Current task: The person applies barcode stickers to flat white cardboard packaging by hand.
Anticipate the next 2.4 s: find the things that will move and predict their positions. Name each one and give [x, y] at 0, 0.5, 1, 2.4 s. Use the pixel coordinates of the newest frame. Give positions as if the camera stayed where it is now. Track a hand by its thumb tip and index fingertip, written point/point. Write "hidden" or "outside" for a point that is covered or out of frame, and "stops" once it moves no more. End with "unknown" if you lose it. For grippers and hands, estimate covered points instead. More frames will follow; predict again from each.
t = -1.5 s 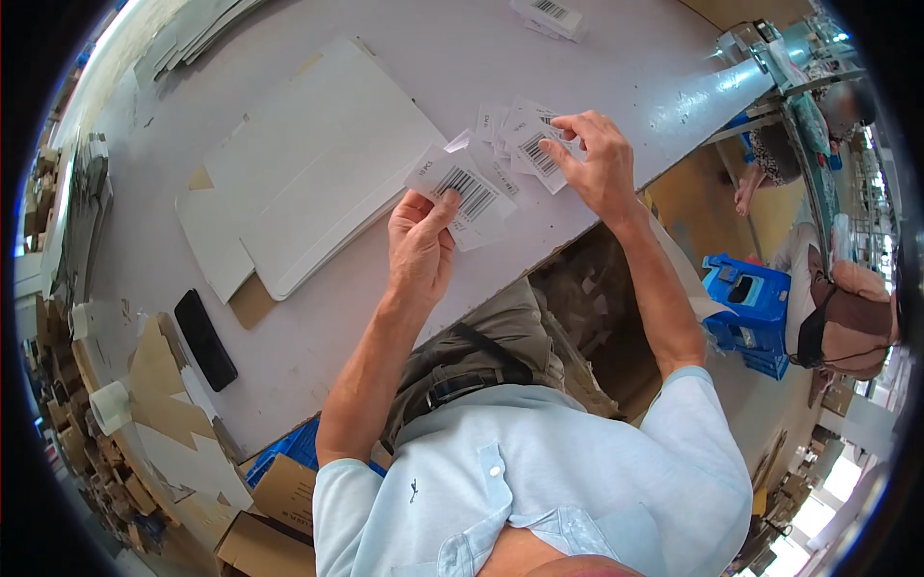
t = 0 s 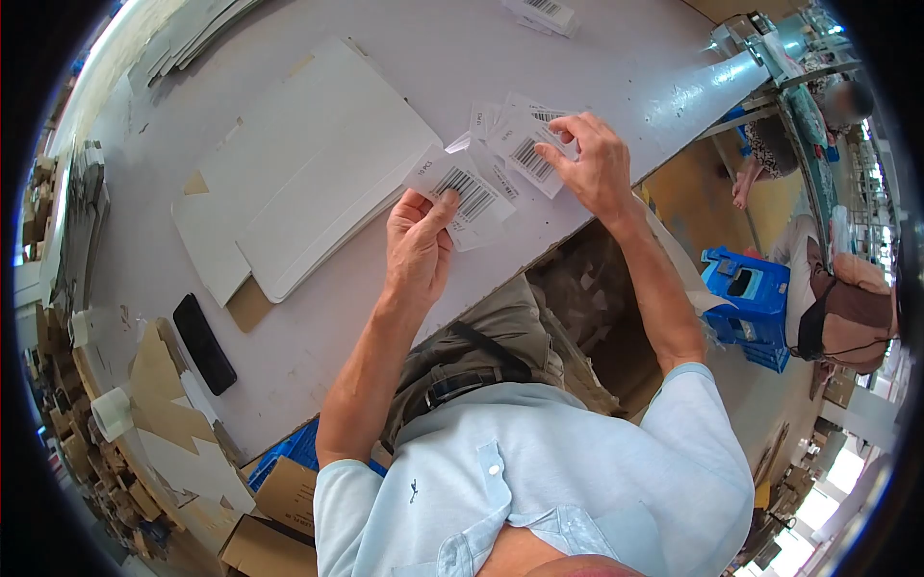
single barcode sticker: [533, 157] [514, 171] [499, 171] [495, 176]
right hand: [542, 141]/[555, 138] [522, 173]/[525, 179] [508, 180]/[509, 180] [521, 161]/[526, 154]

